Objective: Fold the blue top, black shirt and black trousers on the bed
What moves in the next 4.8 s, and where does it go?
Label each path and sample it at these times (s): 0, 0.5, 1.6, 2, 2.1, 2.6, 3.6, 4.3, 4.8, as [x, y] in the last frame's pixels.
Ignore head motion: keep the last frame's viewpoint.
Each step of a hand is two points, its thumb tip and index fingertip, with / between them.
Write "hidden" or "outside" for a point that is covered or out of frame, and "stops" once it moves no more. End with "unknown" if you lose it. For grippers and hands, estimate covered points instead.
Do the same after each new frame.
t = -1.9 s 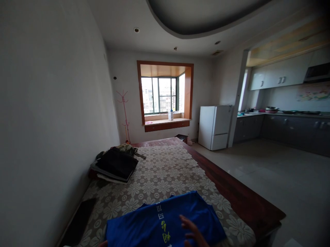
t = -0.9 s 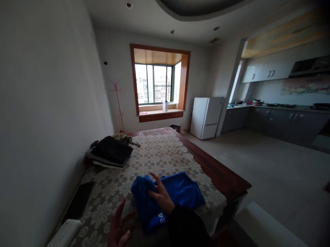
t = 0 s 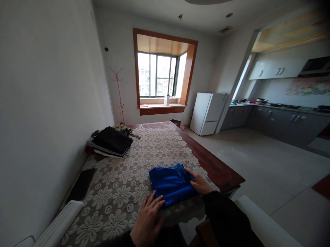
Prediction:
blue sports top: [173, 184] [173, 185] [168, 184] [170, 184] [171, 183] [173, 183] [178, 151] [183, 151] [184, 151]
left hand: [161, 220]/[168, 202] [156, 196]/[160, 183] [171, 201]/[175, 183] [172, 202]/[175, 183] [171, 202]/[175, 183] [172, 202]/[175, 183] [166, 187]/[166, 174] [166, 183]/[166, 172] [160, 173]/[161, 168]
right hand: [192, 183]/[183, 169] [187, 179]/[188, 174] [182, 181]/[174, 174] [185, 176]/[186, 168] [187, 179]/[189, 174] [184, 176]/[179, 167] [189, 149]/[184, 145] [169, 153]/[170, 147] [155, 156]/[154, 149]

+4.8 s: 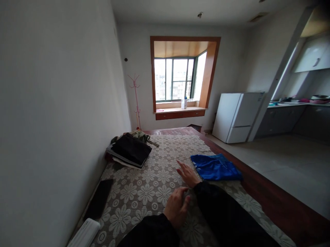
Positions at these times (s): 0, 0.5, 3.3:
black sleeveless shirt: [131, 148] [131, 148] [161, 180]
left hand: [191, 199]/[190, 190] [157, 166]/[157, 160] unknown
right hand: [179, 170]/[177, 161] [179, 170]/[176, 172] [198, 169]/[196, 163]

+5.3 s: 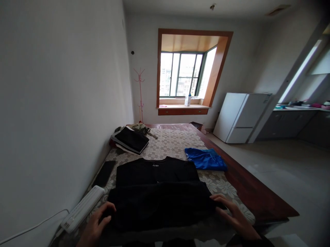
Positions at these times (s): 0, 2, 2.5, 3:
black sleeveless shirt: [159, 192] hidden hidden [160, 209]

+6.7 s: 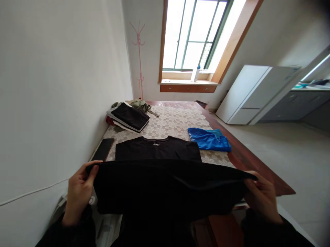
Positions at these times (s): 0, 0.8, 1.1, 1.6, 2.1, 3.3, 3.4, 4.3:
black sleeveless shirt: [162, 175] [159, 167] [158, 166] [157, 166] [158, 167] [158, 172] [158, 173] hidden
left hand: [99, 166]/[99, 163] [117, 138]/[118, 138] [118, 138]/[119, 138] [113, 160]/[108, 151] [105, 186]/[103, 181] [101, 197]/[93, 196] [98, 201]/[89, 202] unknown
right hand: [241, 176]/[238, 174] [194, 137]/[194, 138] [195, 138]/[193, 137] [205, 157]/[207, 151] [216, 191]/[219, 192] [221, 192]/[222, 196] [223, 194]/[224, 199] unknown

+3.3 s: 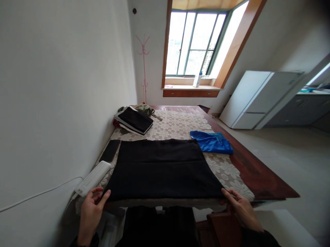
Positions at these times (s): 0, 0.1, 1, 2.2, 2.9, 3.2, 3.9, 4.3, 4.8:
black sleeveless shirt: [162, 170] [162, 171] hidden [162, 161] stops
white power strip: [93, 178] [93, 178] [93, 178] [93, 178] [93, 178] [93, 178] [93, 178] [88, 179] [86, 180]

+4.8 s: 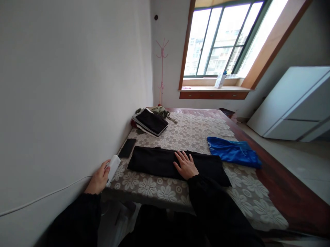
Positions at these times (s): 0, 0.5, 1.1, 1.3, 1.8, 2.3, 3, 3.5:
white power strip: [109, 171] [107, 171] [105, 168] [106, 167] [109, 165] stops
left hand: [108, 167]/[110, 162] [108, 176]/[112, 167] [105, 178]/[111, 169] [106, 179]/[111, 169] [118, 171]/[115, 161] [166, 165]/[167, 156] [160, 161]/[159, 152] [154, 162]/[151, 153]

